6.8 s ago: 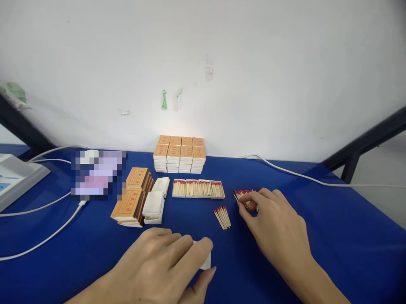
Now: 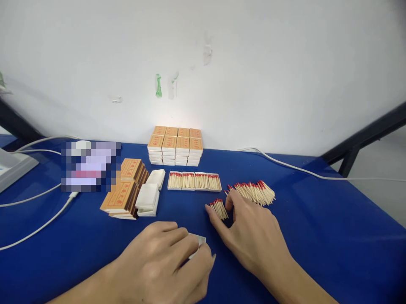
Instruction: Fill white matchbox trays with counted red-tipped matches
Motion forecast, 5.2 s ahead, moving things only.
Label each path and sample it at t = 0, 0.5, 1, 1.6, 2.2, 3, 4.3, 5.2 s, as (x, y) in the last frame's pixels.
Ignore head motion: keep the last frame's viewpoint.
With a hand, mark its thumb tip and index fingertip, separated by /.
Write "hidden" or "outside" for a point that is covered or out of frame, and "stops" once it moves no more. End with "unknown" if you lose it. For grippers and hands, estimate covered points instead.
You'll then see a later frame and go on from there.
single red-tipped match: hidden hidden hidden (230, 202) (226, 210) hidden hidden hidden
left hand: (203, 249)/(201, 260) (205, 250)/(202, 260) (202, 251)/(204, 258) (201, 238)/(208, 242) (203, 238)/(208, 243) (200, 228)/(203, 229) (197, 260)/(190, 246) (198, 254)/(193, 242)
right hand: (210, 204)/(228, 214) (218, 204)/(226, 213) (228, 195)/(235, 202) (235, 205)/(236, 213) (229, 209)/(231, 219) (238, 199)/(235, 205) (239, 195)/(239, 202) (220, 204)/(231, 219)

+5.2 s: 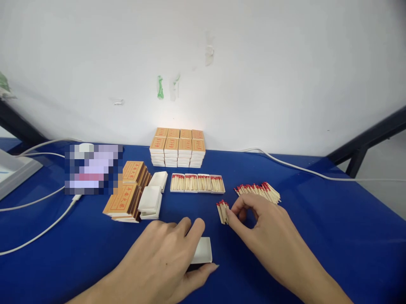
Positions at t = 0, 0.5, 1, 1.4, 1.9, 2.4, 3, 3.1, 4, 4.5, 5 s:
right hand: (224, 207)/(236, 222) (239, 198)/(239, 206) (245, 199)/(245, 207) (226, 207)/(234, 219) (224, 204)/(230, 217) (217, 211)/(221, 227) (227, 205)/(232, 219) (227, 204)/(231, 217) (225, 217)/(230, 233) (226, 207)/(232, 223) (231, 204)/(234, 214)

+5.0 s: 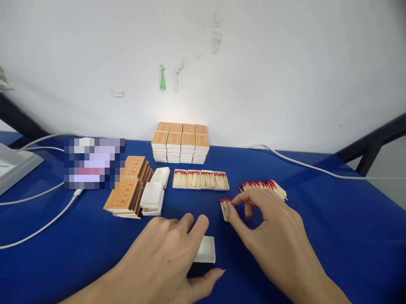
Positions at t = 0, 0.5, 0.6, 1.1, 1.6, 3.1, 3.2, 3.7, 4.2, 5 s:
right hand: (235, 201)/(238, 211) (225, 198)/(236, 201) (225, 198)/(236, 199) (227, 200)/(231, 197) (224, 201)/(227, 195) (221, 206)/(225, 219) (227, 200)/(233, 213) (227, 201)/(238, 216) (247, 191)/(251, 197) (242, 196)/(245, 202)

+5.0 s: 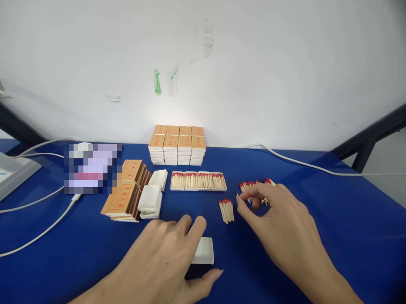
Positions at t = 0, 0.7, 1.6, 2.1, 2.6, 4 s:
single red-tipped match: (238, 197) (228, 204) hidden hidden hidden hidden
single red-tipped match: hidden hidden hidden (240, 193) (226, 203) hidden
right hand: (240, 197)/(243, 202) (231, 202)/(236, 212) (245, 192)/(247, 196) (244, 196)/(247, 205) (227, 205)/(234, 215) (219, 215)/(222, 230)

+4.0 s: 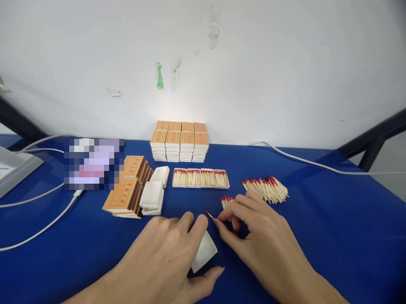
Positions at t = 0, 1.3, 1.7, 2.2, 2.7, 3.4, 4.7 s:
right hand: (221, 213)/(224, 227) (233, 208)/(237, 219) (233, 202)/(238, 210) (238, 198)/(225, 194) (240, 194)/(228, 194) (251, 190)/(249, 194) (246, 192)/(245, 197)

